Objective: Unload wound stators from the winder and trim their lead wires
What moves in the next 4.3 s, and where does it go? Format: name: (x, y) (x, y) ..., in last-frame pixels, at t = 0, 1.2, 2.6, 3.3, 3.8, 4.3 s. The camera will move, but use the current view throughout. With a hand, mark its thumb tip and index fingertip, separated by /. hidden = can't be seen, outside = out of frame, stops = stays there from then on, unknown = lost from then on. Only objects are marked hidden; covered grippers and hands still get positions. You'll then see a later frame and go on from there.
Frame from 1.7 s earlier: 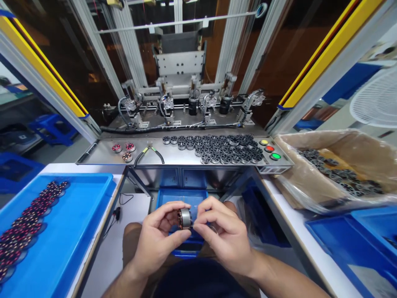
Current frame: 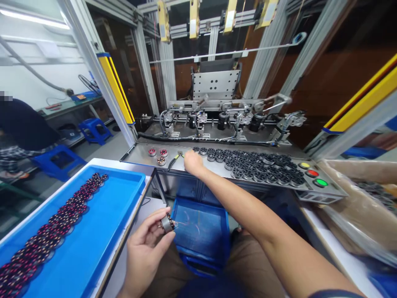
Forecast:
copper-wound stator: (167, 223) (198, 220) (203, 229) (204, 233) (203, 232) (201, 230)
green-handled wire cutters: (177, 157) (230, 257) (227, 252) (229, 246) (241, 255) (235, 259)
left hand: (171, 230)/(165, 211) (200, 227)/(196, 206) (200, 233)/(202, 223) (202, 240)/(206, 230) (199, 241)/(207, 223) (195, 236)/(202, 225)
right hand: (181, 159)/(184, 155) (236, 278)/(215, 239) (234, 272)/(211, 233) (233, 268)/(213, 228) (250, 290)/(228, 240) outside/(223, 246)

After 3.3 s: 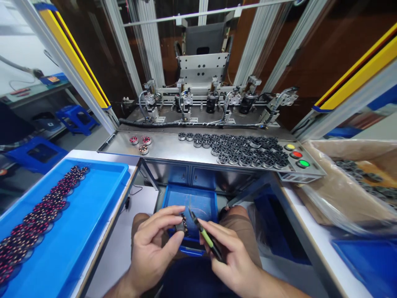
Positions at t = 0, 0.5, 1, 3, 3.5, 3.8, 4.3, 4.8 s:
copper-wound stator: (181, 225) (180, 224) (178, 222) (160, 225) (112, 227) (77, 201) hidden hidden
green-handled wire cutters: (206, 236) (216, 246) (209, 254) (207, 234) (165, 144) (164, 144) (163, 143) (168, 142)
left hand: (180, 231)/(183, 222) (179, 231)/(182, 216) (173, 227)/(176, 219) (151, 234)/(154, 201) (115, 227)/(110, 213) (83, 194)/(79, 191) (93, 169)/(88, 166) (146, 144)/(145, 142)
right hand: (212, 252)/(193, 217) (226, 273)/(207, 228) (220, 291)/(200, 237) (212, 247)/(196, 217) (166, 148)/(167, 145) (164, 146)/(167, 144) (164, 146)/(166, 143) (161, 143)/(166, 140)

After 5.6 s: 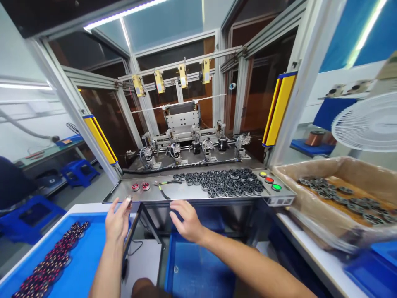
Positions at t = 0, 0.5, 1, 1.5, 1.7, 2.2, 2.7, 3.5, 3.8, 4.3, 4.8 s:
copper-wound stator: (128, 201) (181, 256) (183, 261) (181, 255) (183, 263) (188, 263) (187, 257) (184, 270) (185, 273) (181, 266) (180, 269)
left hand: (131, 199)/(121, 196) (185, 266)/(168, 235) (186, 271)/(172, 245) (184, 266)/(172, 235) (191, 274)/(175, 236) (187, 277)/(176, 239) (187, 268)/(188, 243) (189, 275)/(181, 252) (190, 278)/(182, 254) (188, 276)/(179, 249) (186, 277)/(180, 249)
right hand: (172, 212)/(168, 209) (181, 253)/(193, 266) (201, 292)/(195, 281) (198, 274)/(196, 279) (190, 259)/(200, 273) (191, 265)/(202, 261) (197, 250)/(204, 262) (194, 255)/(196, 256) (192, 246)/(194, 258) (190, 259)/(194, 268) (193, 262)/(190, 261)

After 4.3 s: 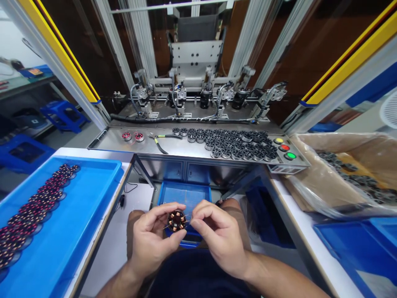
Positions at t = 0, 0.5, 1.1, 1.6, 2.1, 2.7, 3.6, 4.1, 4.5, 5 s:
copper-wound stator: (177, 220) (176, 224) (175, 226) (181, 228) (182, 224) (182, 214) (186, 217) (187, 223) (186, 221) (187, 225)
left hand: (185, 229)/(177, 207) (182, 230)/(180, 208) (185, 234)/(181, 212) (189, 244)/(190, 218) (193, 240)/(177, 211) (174, 225)/(189, 206) (182, 233)/(184, 212) (194, 233)/(183, 212) (193, 232)/(182, 210) (185, 230)/(186, 215)
right hand: (190, 218)/(193, 226) (194, 223)/(191, 222) (193, 241)/(190, 231) (189, 250)/(182, 251) (198, 225)/(191, 230) (197, 214)/(192, 224) (201, 216)/(198, 226) (193, 208)/(195, 223) stops

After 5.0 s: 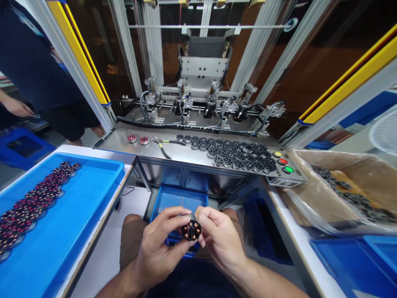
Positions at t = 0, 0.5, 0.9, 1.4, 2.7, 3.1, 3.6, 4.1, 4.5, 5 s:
copper-wound stator: (191, 229) (194, 233) (194, 231) (196, 227) (190, 229) (191, 209) (192, 220) (186, 207) (196, 217) (189, 215)
left hand: (188, 235)/(191, 219) (191, 231)/(199, 226) (193, 237)/(196, 220) (187, 245)/(182, 207) (166, 213)/(184, 197) (188, 219)/(190, 201) (190, 233)/(188, 207) (185, 222)/(180, 203) (192, 233)/(181, 192) (193, 224)/(190, 199)
right hand: (199, 212)/(200, 227) (206, 236)/(202, 239) (210, 248)/(204, 215) (210, 223)/(205, 229) (201, 218)/(201, 228) (205, 204)/(206, 216) (205, 204)/(203, 218) (195, 223)/(192, 234) (203, 226)/(188, 212) (200, 235)/(200, 219)

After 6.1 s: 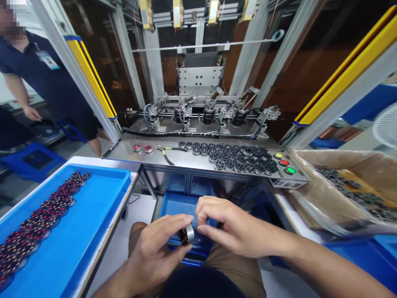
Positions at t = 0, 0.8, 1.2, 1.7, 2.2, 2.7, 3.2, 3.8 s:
green-handled wire cutters: (166, 151) (165, 151) (179, 149) (207, 239) (200, 243) (199, 241) stops
copper-wound stator: (187, 233) (145, 219) (150, 220) (171, 211) (175, 213) (177, 215) (175, 219) (177, 223)
left hand: (187, 244)/(194, 222) (151, 225)/(145, 205) (149, 222)/(150, 207) (169, 212)/(169, 201) (179, 221)/(175, 202) (180, 224)/(176, 205) (174, 221)/(173, 212) (175, 226)/(176, 216)
right hand: (200, 226)/(206, 234) (165, 157)/(166, 151) (177, 145)/(174, 151) (209, 268)/(199, 228) (205, 259)/(188, 224) (205, 254)/(187, 223) (206, 262)/(185, 224) (206, 259)/(187, 220)

